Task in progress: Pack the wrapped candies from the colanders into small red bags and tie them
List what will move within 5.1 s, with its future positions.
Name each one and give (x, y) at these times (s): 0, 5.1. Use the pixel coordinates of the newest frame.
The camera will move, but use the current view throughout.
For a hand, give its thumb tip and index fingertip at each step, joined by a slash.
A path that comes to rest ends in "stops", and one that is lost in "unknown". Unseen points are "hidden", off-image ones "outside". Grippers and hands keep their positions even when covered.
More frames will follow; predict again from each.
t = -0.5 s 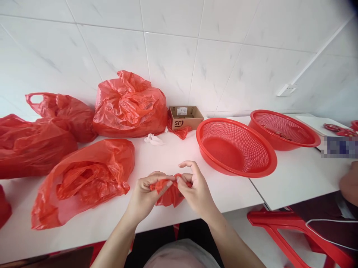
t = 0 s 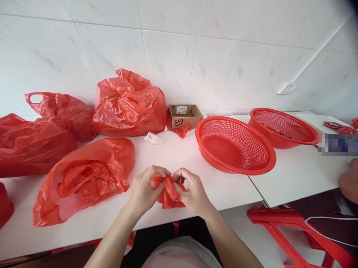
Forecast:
left hand: (163, 181)/(166, 178) (90, 182)/(89, 179)

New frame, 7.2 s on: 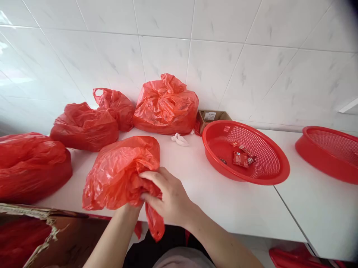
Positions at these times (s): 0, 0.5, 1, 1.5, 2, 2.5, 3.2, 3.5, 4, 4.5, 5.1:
small red plastic bag: (115, 181) (88, 197) (56, 216) (188, 183) (209, 182) (207, 187) (195, 202) (191, 194) (196, 197) (215, 211) (221, 211)
crumpled small red plastic bag: (154, 216) (187, 184) (130, 159) hidden hidden hidden hidden hidden hidden hidden hidden
square red candy packet: (240, 159) (240, 159) (240, 159) (240, 159) (240, 159) (240, 159) (240, 159) (240, 159) (240, 159) (240, 159) (241, 150)
right hand: (146, 194)/(143, 175) (188, 167)/(190, 167) (120, 163)/(128, 144) (210, 168)/(207, 169) (230, 178)/(226, 176) (209, 201)/(214, 172) (206, 207)/(205, 189) (226, 215)/(223, 222) (235, 225)/(221, 232) (245, 163)/(238, 156) (245, 158)/(237, 150)

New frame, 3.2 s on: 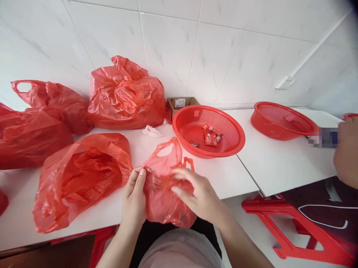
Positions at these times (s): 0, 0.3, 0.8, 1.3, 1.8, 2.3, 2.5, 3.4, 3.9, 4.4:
small red plastic bag: (167, 190) (165, 183) (172, 184) (191, 191) (194, 190) (187, 179) (187, 180) (182, 182) (180, 186) (183, 179)
square red candy packet: (210, 138) (210, 138) (210, 138) (210, 138) (208, 132) (186, 175) (188, 174) (192, 176) stops
dark red wrapped candy: (195, 144) (195, 144) (195, 144) (195, 144) (195, 144) (195, 144) (195, 144) (195, 146) (185, 165) (171, 178)
left hand: (144, 170)/(146, 173) (121, 175)/(116, 175) (161, 174)/(166, 171) (162, 183)/(166, 179) (164, 181)/(169, 177) (169, 179)/(168, 167) (167, 180)/(168, 169) (140, 177)/(145, 172) (151, 175)/(154, 174) (147, 173)/(144, 169)
right hand: (178, 191)/(174, 175) (200, 191)/(198, 198) (207, 197)/(197, 207) (210, 142)/(205, 137) (212, 138)/(206, 132) (195, 176)/(186, 166) (190, 176)/(188, 161) (196, 147)/(191, 145) (182, 167)/(179, 158) (215, 132)/(214, 129)

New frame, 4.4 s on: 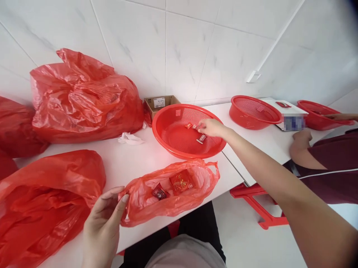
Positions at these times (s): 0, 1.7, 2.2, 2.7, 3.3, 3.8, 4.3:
small red plastic bag: (169, 191) (168, 195) (167, 196) (159, 202) (166, 193) (167, 190) (161, 204)
long red and gold candy: (196, 127) hidden (189, 133) (161, 190) stops
small orange-red wrapped candy: (189, 126) (189, 126) (189, 126) (189, 126) (190, 126) (177, 128) (178, 207)
left hand: (125, 196)/(121, 190) (132, 206)/(133, 202) (131, 215)/(122, 221) (117, 211)/(114, 219) (122, 205)/(117, 214) (121, 200)/(118, 208) (120, 218)/(116, 217)

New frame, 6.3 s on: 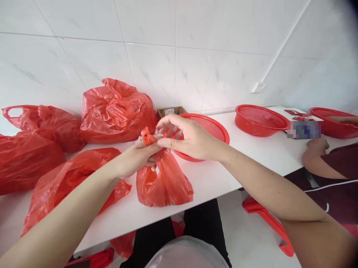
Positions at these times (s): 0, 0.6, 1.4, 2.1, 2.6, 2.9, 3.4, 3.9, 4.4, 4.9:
small red plastic bag: (163, 177) (164, 167) (169, 165) (172, 184) (177, 195) (176, 197) (177, 196) (168, 179) (173, 182) (174, 199)
left hand: (169, 141)/(167, 151) (158, 160)/(166, 163) (154, 189)/(161, 193) (172, 165)/(171, 149) (180, 186)/(173, 194) (176, 197)/(174, 188) (181, 178)/(178, 187) (164, 171)/(171, 172) (160, 169)/(167, 178) (179, 182)/(178, 191)
right hand: (160, 143)/(159, 136) (167, 146)/(157, 144) (175, 137)/(180, 143) (175, 150)/(177, 157) (168, 156)/(180, 159) (165, 156)/(178, 159) (169, 152)/(181, 155) (179, 147)/(188, 152) (179, 148)/(190, 152) (161, 161)/(162, 162)

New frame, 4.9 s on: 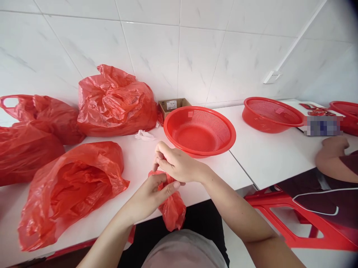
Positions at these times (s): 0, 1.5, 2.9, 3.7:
small red plastic bag: (171, 203) (172, 197) (170, 194) (157, 211)
left hand: (178, 184)/(177, 193) (165, 176)/(154, 174) (160, 173)/(160, 173) (150, 170)/(153, 170)
right hand: (159, 160)/(160, 161) (168, 182)/(166, 178) (186, 187)/(182, 188) (161, 188)/(169, 196)

